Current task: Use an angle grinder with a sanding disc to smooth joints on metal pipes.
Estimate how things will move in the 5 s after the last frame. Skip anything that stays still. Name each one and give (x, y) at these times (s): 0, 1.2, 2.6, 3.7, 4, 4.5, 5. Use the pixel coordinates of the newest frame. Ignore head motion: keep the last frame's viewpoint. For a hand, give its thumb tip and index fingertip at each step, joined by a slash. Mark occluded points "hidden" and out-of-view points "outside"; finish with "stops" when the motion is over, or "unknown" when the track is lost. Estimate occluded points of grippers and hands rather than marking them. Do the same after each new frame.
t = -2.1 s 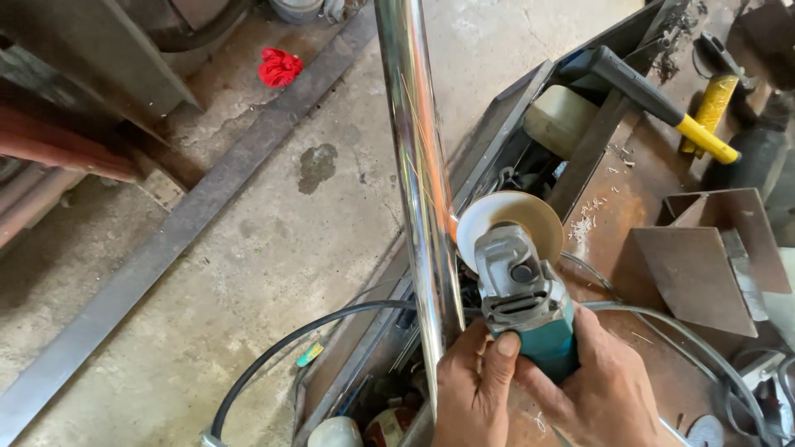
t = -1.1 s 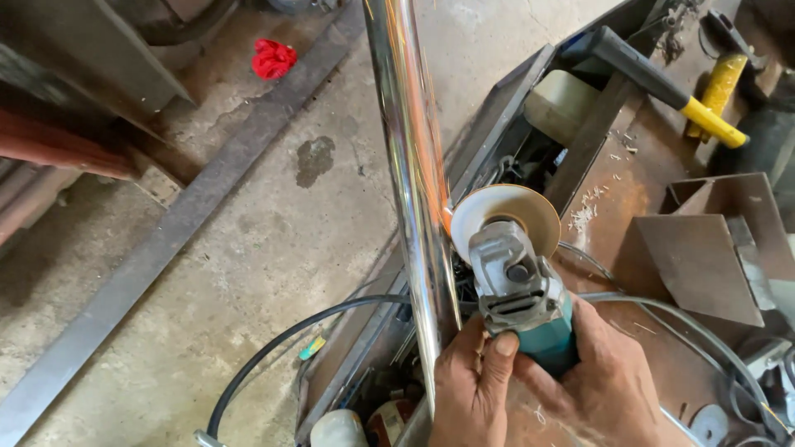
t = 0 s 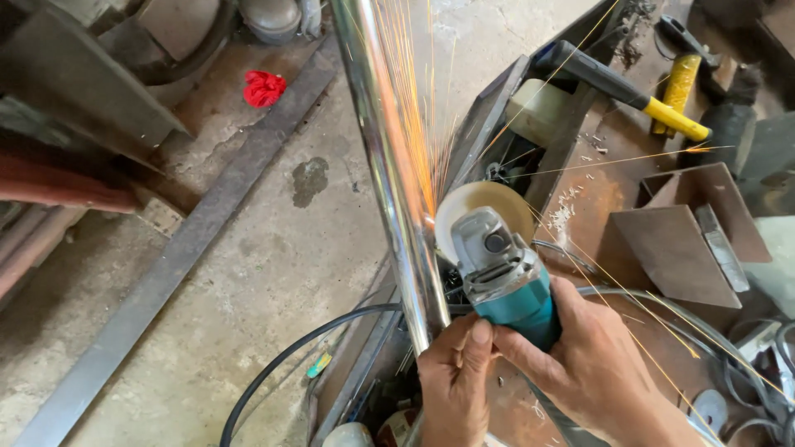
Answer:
teal angle grinder with sanding disc: (515, 302) (534, 298) (528, 298) outside outside outside (604, 305)
left hand: (479, 332)/(516, 318) (512, 339)/(511, 320) (510, 350)/(517, 340) (459, 353)/(449, 307) outside outside (580, 323)/(574, 298)
right hand: (503, 343)/(524, 293) (511, 301)/(516, 308) (499, 311)/(516, 318) outside outside outside/(676, 439) (569, 303)/(596, 284)

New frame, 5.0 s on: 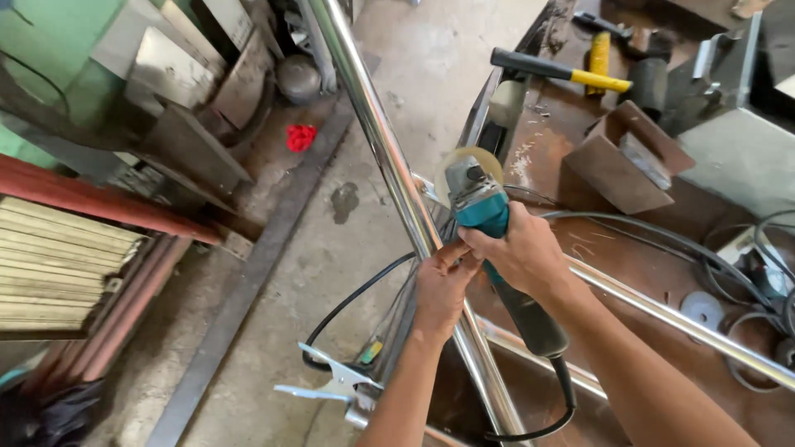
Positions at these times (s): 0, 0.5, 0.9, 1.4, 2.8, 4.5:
teal angle grinder with sanding disc: (493, 236) (469, 216) (465, 214) (465, 214) (556, 340) (661, 443)
left hand: (486, 255)/(483, 240) (480, 251)/(477, 234) (478, 249)/(476, 232) (478, 252)/(478, 235) (587, 439)/(560, 407) outside
right hand: (457, 238)/(494, 225) (454, 227)/(486, 225) (451, 232)/(488, 225) (449, 239)/(490, 230) (555, 345)/(532, 331) (724, 437)/(737, 418)

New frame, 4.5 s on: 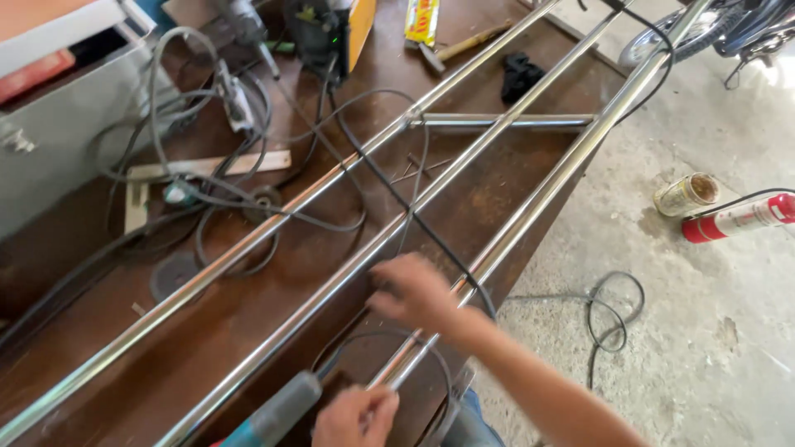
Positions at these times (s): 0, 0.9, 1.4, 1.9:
left hand: (387, 412)/(394, 401) (426, 181)/(425, 187) unknown

